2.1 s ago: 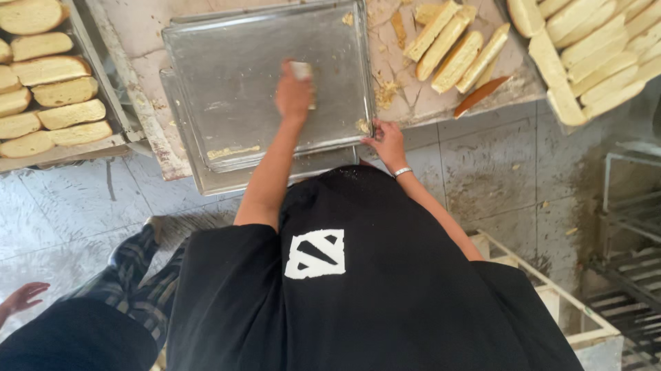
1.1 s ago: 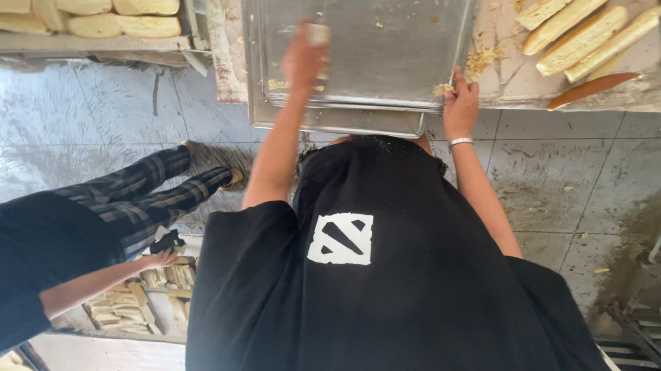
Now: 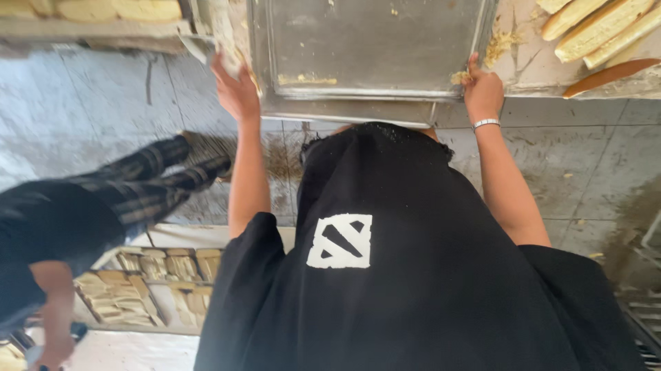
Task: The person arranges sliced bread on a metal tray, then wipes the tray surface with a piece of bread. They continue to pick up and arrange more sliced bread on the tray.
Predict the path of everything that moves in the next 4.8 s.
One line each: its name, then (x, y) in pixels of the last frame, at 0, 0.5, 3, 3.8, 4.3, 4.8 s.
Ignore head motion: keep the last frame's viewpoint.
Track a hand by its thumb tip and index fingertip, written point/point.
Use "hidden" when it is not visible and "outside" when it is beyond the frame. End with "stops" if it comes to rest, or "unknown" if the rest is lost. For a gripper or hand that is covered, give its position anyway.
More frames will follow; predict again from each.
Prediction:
white plastic scraper: (232, 58) (327, 59) hidden outside stops
metal baking tray: (370, 41) (376, 49) outside stops
bread slice: outside outside outside outside outside (472, 7)
bread slice: (571, 18) (571, 18) (571, 18) (522, 8) (472, 8) (456, 3)
bread slice: hidden hidden hidden outside (472, 13) outside
left hand: (244, 68)/(220, 56) (325, 56)/(308, 40) outside (552, 1)/outside (509, 6)/(470, 1) outside
right hand: (467, 78)/(466, 60) (445, 110)/(474, 55) (605, 24)/(616, 11) outside (516, 21)/(516, 2) (491, 2)/outside

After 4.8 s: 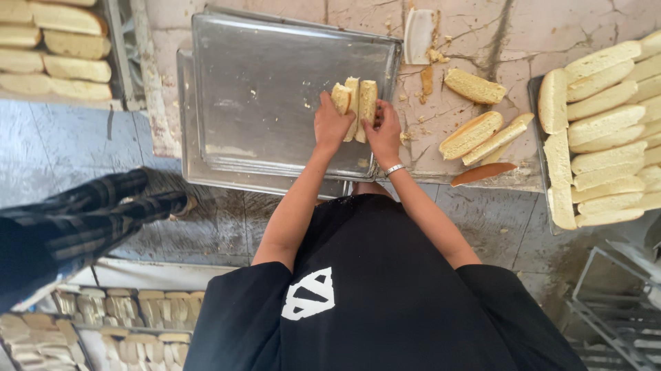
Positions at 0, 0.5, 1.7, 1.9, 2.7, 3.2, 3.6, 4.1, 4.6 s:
bread slice: (367, 108) (377, 65) stops
bread slice: (351, 105) (358, 63) stops
bread slice: (340, 101) (332, 50) (336, 59) stops
bread slice: (475, 86) (475, 86) (301, 60) (314, 59) (312, 58) (312, 58) (316, 55) (320, 59) (320, 59)
bread slice with golden crust: (470, 135) (470, 135) (464, 137) (464, 138) (355, 98) (297, 59) stops
bread slice: hidden hidden hidden hidden (338, 103) (279, 40) (279, 50) stops
thin bread slice: hidden hidden hidden hidden (508, 142) (508, 142) (508, 142) (508, 142) (522, 141)
bread slice with brown crust: (483, 173) (483, 173) (483, 173) (483, 173) (483, 173) (483, 173) (483, 173) (483, 173) (503, 175)
left hand: (354, 108)/(331, 95) (347, 58)/(324, 42) (300, 64)/(295, 58) (303, 58)/(300, 54) (348, 112)/(343, 93) (289, 62)/(273, 53) (272, 59)/(261, 55) (319, 69)/(305, 61) (505, 159)/(493, 137)
right hand: (365, 118)/(378, 99) (382, 74)/(395, 62) (464, 141)/(489, 112) (468, 147)/(475, 115) (362, 114)/(354, 114) (295, 84)/(300, 56) (294, 86)/(295, 53) (387, 109)/(405, 94) (493, 182)/(515, 185)

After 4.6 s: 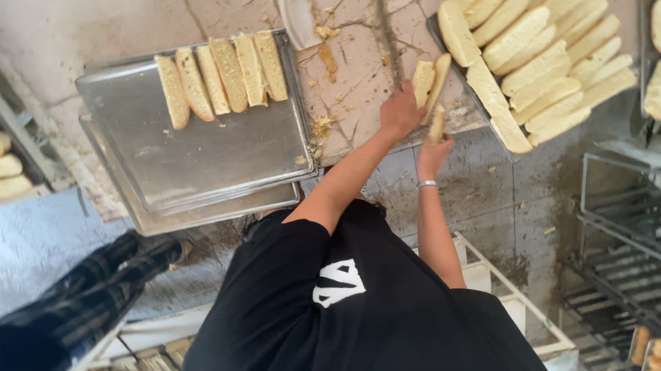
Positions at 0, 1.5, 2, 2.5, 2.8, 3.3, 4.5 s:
bread slice: (421, 83) (112, 95) (91, 103) (93, 102) (76, 121) hidden hidden
thin bread slice: (437, 85) (81, 111) (87, 108) (82, 103) (62, 128) hidden hidden
bread slice with brown crust: (437, 124) (116, 86) (99, 96) (105, 96) (89, 115) hidden hidden
left hand: (424, 109)/(406, 91) (82, 114)/(83, 112) (89, 113)/(90, 111) (92, 111)/(90, 107) (66, 166)/(60, 162) (192, 325)/(192, 325) unknown
right hand: (428, 134)/(451, 129) (108, 114)/(122, 86) (104, 122)/(87, 90) (107, 122)/(101, 90) (108, 163)/(78, 143) (184, 309)/(173, 308) outside

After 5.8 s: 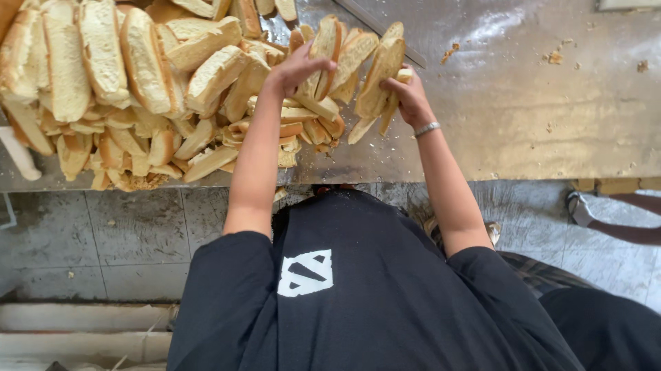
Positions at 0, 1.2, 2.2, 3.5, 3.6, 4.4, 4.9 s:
bread slice: hidden (364, 135) (405, 323) outside outside outside outside
bread slice: hidden (374, 147) (392, 328) outside outside outside outside
bread slice with golden crust: (393, 101) (405, 168) (372, 362) outside outside outside outside
pair of bread slices: (378, 74) (414, 140) (393, 367) outside stops
bread slice with golden crust: (324, 57) (388, 134) (402, 331) outside stops
left hand: (339, 66)/(314, 35) (382, 154)/(380, 132) (388, 341)/(406, 331) outside outside outside outside
right hand: (383, 84)/(390, 68) (410, 150)/(417, 137) (384, 370)/(399, 361) outside outside outside outside

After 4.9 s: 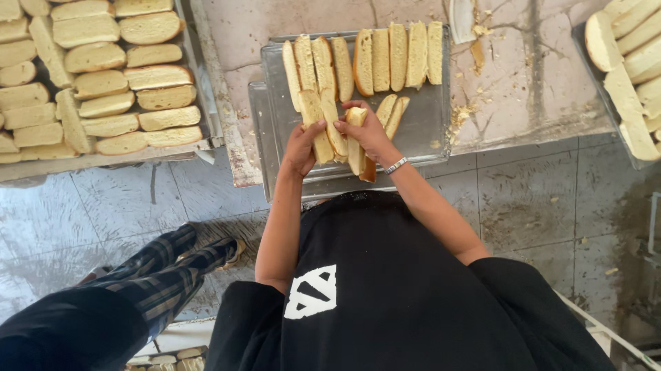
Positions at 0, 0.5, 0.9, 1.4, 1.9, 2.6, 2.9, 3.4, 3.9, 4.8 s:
bread slice: (332, 126) (313, 108) (282, 79) (277, 76) (282, 76) stops
bread slice: (315, 128) (295, 108) (267, 76) (259, 77) (405, 104) (439, 111) (439, 111) (439, 111) (439, 111) (445, 112)
bread slice with golden crust: (355, 139) (357, 142) (372, 150) (401, 142) (443, 153) (454, 125) (331, 95) (292, 143) (294, 150) (294, 150)
pair of bread slices: (390, 115) (390, 115) (390, 115) (390, 115) (390, 115) (390, 115) (390, 115) (390, 115) (386, 124) (420, 112)
bread slice with golden crust: (351, 140) (351, 140) (351, 140) (351, 140) (351, 140) (351, 140) (351, 140) (351, 140) (361, 126) (317, 147)
left hand: (323, 122)/(325, 112) (312, 103)/(297, 89) (280, 75)/(264, 65) (276, 70)/(267, 67) (406, 87)/(390, 71) (454, 139)/(449, 112) (339, 114)/(324, 100) (291, 156)/(278, 148) (380, 141)/(366, 126) (417, 124)/(404, 114)
right hand: (338, 123)/(343, 108) (340, 125)/(343, 112) (355, 130)/(359, 122) (404, 114)/(403, 114) (461, 135)/(467, 131) (469, 111)/(470, 109) (375, 98)/(374, 92) (353, 94)/(353, 84) (381, 132)/(392, 122) (440, 117)/(451, 106)

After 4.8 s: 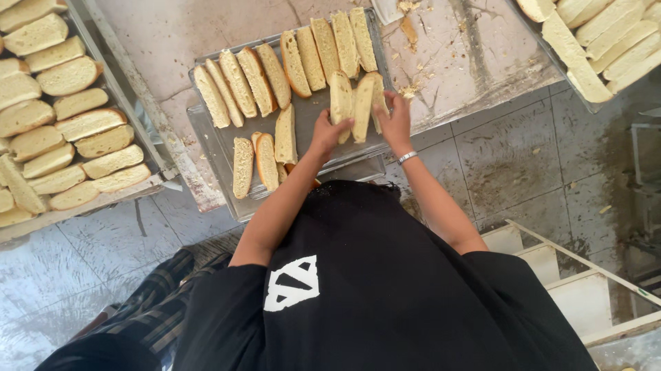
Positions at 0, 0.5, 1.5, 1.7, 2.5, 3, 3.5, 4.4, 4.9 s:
bread slice with golden crust: (294, 64) (294, 64) (294, 64) (293, 61) (295, 59) (292, 58) (285, 65) (266, 62) (266, 62)
bread slice: (274, 75) (274, 75) (274, 75) (274, 75) (274, 75) (269, 65) (270, 68) (265, 62) (266, 75)
bread slice with brown crust: (256, 81) (256, 81) (256, 81) (256, 81) (256, 81) (249, 69) (250, 76) (253, 80) (253, 80)
left hand: (351, 119)/(340, 111) (348, 115)/(333, 106) (340, 115)/(330, 108) (316, 94)/(298, 83) (306, 92)/(297, 87) (297, 104)/(276, 75) (290, 99)/(274, 77) (246, 95)/(226, 86) (221, 97)/(207, 90)
right hand: (373, 107)/(382, 94) (369, 104)/(385, 88) (364, 113)/(380, 88) (352, 113)/(363, 91) (339, 128)/(339, 105) (291, 75)/(287, 45) (291, 87)/(289, 52) (259, 90)/(247, 67) (266, 60)/(257, 31)

